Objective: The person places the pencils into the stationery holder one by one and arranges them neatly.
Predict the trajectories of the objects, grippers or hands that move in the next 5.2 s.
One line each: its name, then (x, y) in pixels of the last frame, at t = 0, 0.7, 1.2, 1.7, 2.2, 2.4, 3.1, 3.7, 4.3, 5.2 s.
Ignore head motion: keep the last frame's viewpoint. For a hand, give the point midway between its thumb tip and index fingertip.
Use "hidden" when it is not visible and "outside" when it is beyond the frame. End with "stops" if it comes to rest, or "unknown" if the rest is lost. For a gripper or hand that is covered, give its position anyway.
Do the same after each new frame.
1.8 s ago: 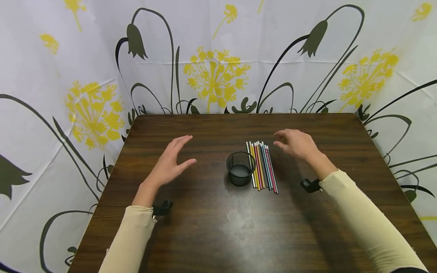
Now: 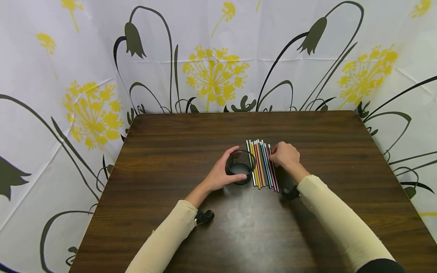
dark blue pencil: (274, 168) (276, 163) (275, 140) (256, 143) (246, 157) (243, 163) (243, 161) (242, 156) (241, 153) (241, 152)
right hand: (264, 156) (267, 150) (268, 126) (249, 134) (238, 154) (236, 159) (235, 160) (233, 152) (232, 147) (232, 146)

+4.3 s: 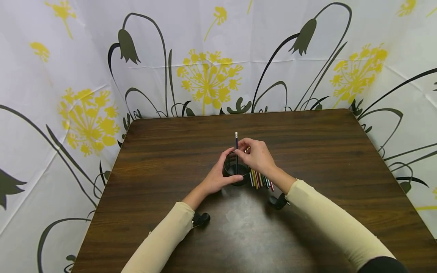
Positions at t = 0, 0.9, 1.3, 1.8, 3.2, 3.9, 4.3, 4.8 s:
red pencil: (267, 167) (267, 167) (267, 167) (267, 167) (270, 170) (272, 164) (267, 146) (252, 142)
right hand: (228, 149) (228, 148) (229, 146) (247, 145) (258, 157) (260, 149) (257, 131) (246, 130)

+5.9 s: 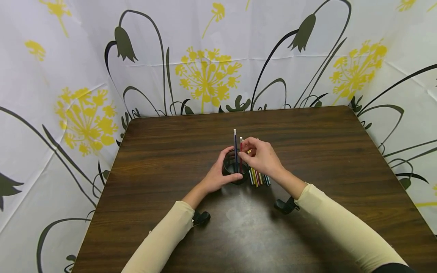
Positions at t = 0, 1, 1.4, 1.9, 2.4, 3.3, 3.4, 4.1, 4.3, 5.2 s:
teal pencil: (264, 162) (264, 162) (264, 162) (264, 162) (264, 162) (264, 162) (264, 162) (265, 163) (267, 164) (267, 144)
right hand: (232, 151) (231, 145) (230, 144) (230, 144) (230, 143) (254, 149) (254, 152) (256, 155) (256, 155) (257, 134)

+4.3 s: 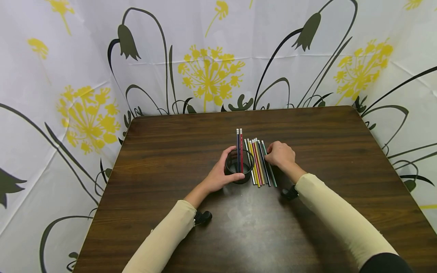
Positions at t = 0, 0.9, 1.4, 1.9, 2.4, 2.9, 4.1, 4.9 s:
teal pencil: (269, 164) (270, 143) (258, 136) (242, 147) (238, 155) (237, 155) (237, 151) (237, 150)
right hand: (259, 155) (260, 134) (250, 126) (234, 143) (230, 155) (229, 155) (228, 150) (229, 150)

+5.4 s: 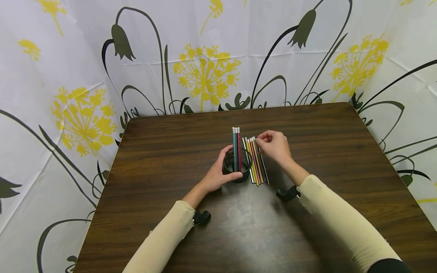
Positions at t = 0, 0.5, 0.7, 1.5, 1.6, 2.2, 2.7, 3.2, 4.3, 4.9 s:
black pencil: (263, 162) (263, 162) (262, 162) (267, 165) (268, 164) (265, 134) (249, 138) (242, 151) stops
right hand: (248, 140) (251, 149) (250, 150) (255, 152) (256, 150) (258, 120) (242, 128) (235, 145) stops

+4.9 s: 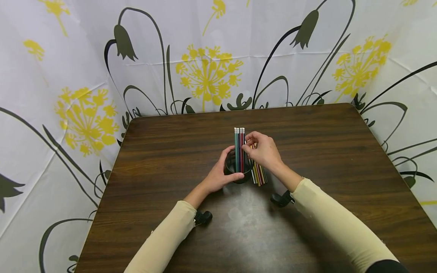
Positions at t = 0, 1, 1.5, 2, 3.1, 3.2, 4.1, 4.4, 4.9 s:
gray pencil: (261, 160) (261, 160) (261, 160) (261, 160) (266, 148) (265, 142) (248, 148) (246, 155) (246, 156)
right hand: (235, 144) (241, 139) (251, 145) (249, 150) (256, 138) (256, 131) (240, 144) (238, 152) (238, 155)

